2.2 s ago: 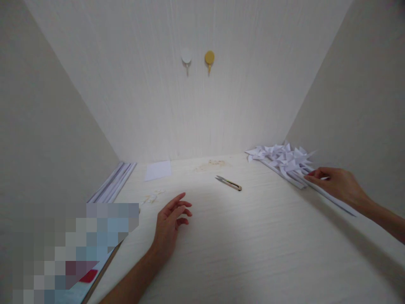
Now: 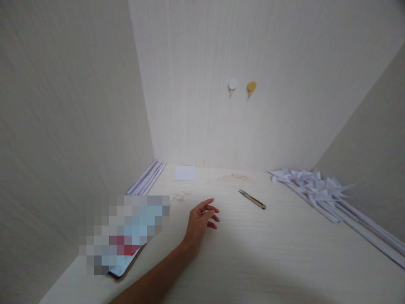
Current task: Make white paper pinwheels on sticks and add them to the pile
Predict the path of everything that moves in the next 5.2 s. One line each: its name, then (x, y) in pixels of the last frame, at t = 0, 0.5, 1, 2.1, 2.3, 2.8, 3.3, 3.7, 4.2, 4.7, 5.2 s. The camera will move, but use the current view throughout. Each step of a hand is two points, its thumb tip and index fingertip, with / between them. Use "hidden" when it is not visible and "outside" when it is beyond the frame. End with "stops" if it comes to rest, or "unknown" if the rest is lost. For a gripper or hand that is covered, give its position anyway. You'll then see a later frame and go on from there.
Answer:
left hand: (214, 211)/(214, 200) (215, 211)/(215, 201) (194, 182)/(199, 181) (191, 175)/(187, 181) (189, 173)/(188, 179) (188, 172)/(189, 176) (189, 171)/(187, 174) (190, 172)/(187, 175) (192, 174)/(190, 177) (184, 178)/(184, 174) (183, 178)/(182, 176)

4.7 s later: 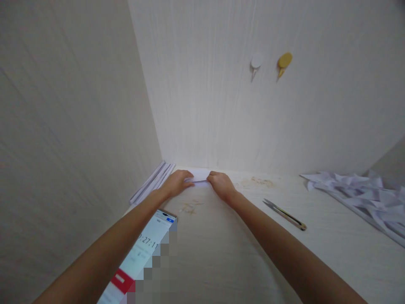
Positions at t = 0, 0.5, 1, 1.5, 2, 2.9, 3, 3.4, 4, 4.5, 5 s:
left hand: (194, 184)/(194, 178) (193, 184)/(192, 181) (193, 186)/(189, 190) (193, 184)/(186, 190) (191, 187)/(189, 188) (190, 182)/(190, 185) (189, 181)/(191, 185) (189, 180)/(189, 183) (201, 176)/(198, 183) (210, 172)/(199, 182) (209, 174)/(198, 181)
right hand: (209, 181)/(207, 183) (209, 183)/(208, 187) (209, 184)/(208, 188) (209, 183)/(208, 188) (208, 183)/(209, 188) (208, 183)/(209, 187) (208, 183)/(209, 187) (207, 182)/(206, 182) (211, 174)/(210, 172) (209, 175)/(209, 172) (205, 177)/(207, 176)

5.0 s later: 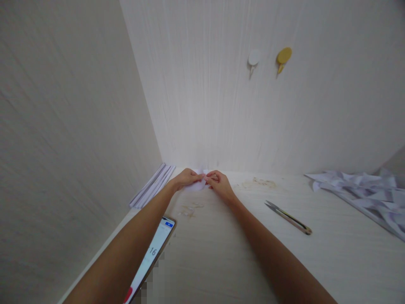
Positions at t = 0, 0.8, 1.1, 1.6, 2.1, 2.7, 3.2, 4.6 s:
white square paper sheet: (201, 178) (201, 176) (188, 170) (239, 215) (242, 253) (245, 232) (243, 225) (262, 299)
left hand: (209, 175)/(198, 183) (203, 180)/(194, 182) (189, 166)/(184, 169) (223, 210)/(215, 214) (227, 239)/(223, 217) (229, 244)/(229, 236) (222, 228)/(225, 233) (269, 275)/(266, 266)
right hand: (204, 178)/(207, 178) (211, 182)/(208, 175) (206, 184)/(202, 184) (243, 209)/(233, 198) (268, 254)/(266, 243) (267, 243)/(266, 239) (265, 235)/(268, 243) (277, 260)/(256, 240)

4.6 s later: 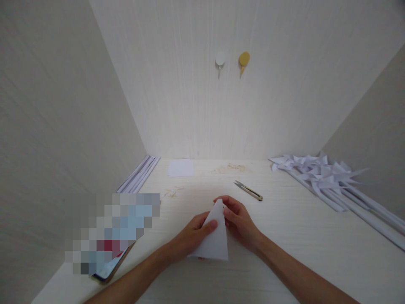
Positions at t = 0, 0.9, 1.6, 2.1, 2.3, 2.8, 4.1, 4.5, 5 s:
white square paper sheet: (215, 236) (217, 236) (217, 235) (217, 238) (217, 239) (217, 238) (194, 212) stops
left hand: (220, 221)/(224, 221) (221, 222)/(220, 234) (220, 222)/(217, 236) (222, 223)/(216, 239) (222, 223)/(216, 240) (221, 223)/(217, 239) (185, 190)/(187, 194) (184, 189)/(187, 186) (184, 187)/(186, 186)
right hand: (222, 210)/(215, 203) (220, 205)/(216, 208) (220, 205)/(218, 210) (221, 205)/(226, 215) (221, 205)/(227, 216) (218, 206)/(223, 220) (211, 212)/(214, 218) (208, 222)/(213, 228) (209, 223)/(213, 231)

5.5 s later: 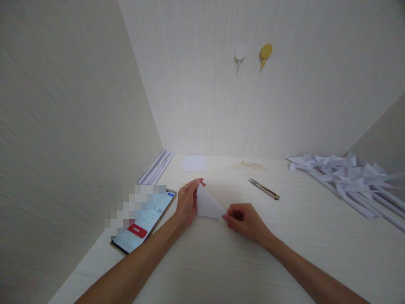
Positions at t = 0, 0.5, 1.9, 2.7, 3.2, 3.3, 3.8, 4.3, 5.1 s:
white square paper sheet: (207, 204) (208, 206) (212, 210) (227, 196) (233, 195) (232, 196) (230, 195) stops
left hand: (200, 180)/(202, 181) (206, 183)/(208, 185) (205, 181)/(208, 184) (208, 181)/(212, 178) (213, 183)/(220, 183) (213, 182)/(220, 183) (213, 179)/(219, 184) (226, 186)/(218, 184) (222, 184)/(220, 186)
right hand: (223, 217)/(228, 225) (224, 217)/(230, 226) (223, 211)/(219, 220) (249, 184)/(238, 188) (252, 181)/(243, 185) (251, 181)/(243, 185) (246, 180)/(241, 185) (231, 190)/(237, 187) (233, 189)/(242, 184)

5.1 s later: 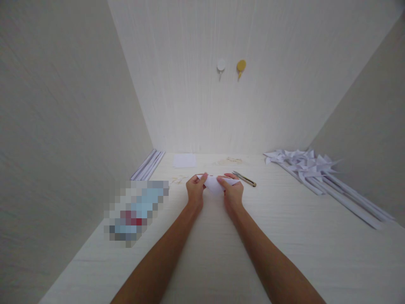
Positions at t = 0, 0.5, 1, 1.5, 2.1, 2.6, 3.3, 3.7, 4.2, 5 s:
white square paper sheet: (214, 184) (214, 183) (216, 184) (203, 184) (201, 202) (202, 193) (207, 191) (207, 190) (207, 190) (206, 184)
left hand: (209, 174)/(207, 177) (199, 171)/(204, 176) (213, 176)/(208, 176) (185, 167)/(197, 174) (206, 179)/(201, 188) (205, 181)/(206, 186) (208, 181)/(211, 184) (208, 178)/(208, 185) (208, 179)/(206, 187) (204, 174)/(208, 177)
right hand: (219, 178)/(226, 175) (227, 175)/(233, 177) (225, 175)/(231, 175) (223, 176)/(224, 174) (207, 200)/(202, 196) (208, 188)/(211, 197) (211, 183)/(216, 191) (211, 182)/(215, 191) (212, 182)/(215, 192) (213, 180)/(215, 186)

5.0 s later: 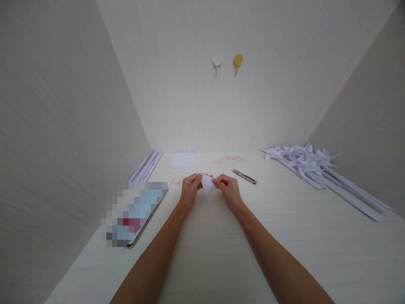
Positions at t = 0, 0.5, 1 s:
left hand: (204, 174)/(209, 176) (202, 172)/(207, 176) (196, 170)/(200, 176)
right hand: (213, 179)/(216, 186) (207, 182)/(209, 191) (203, 188)/(206, 196)

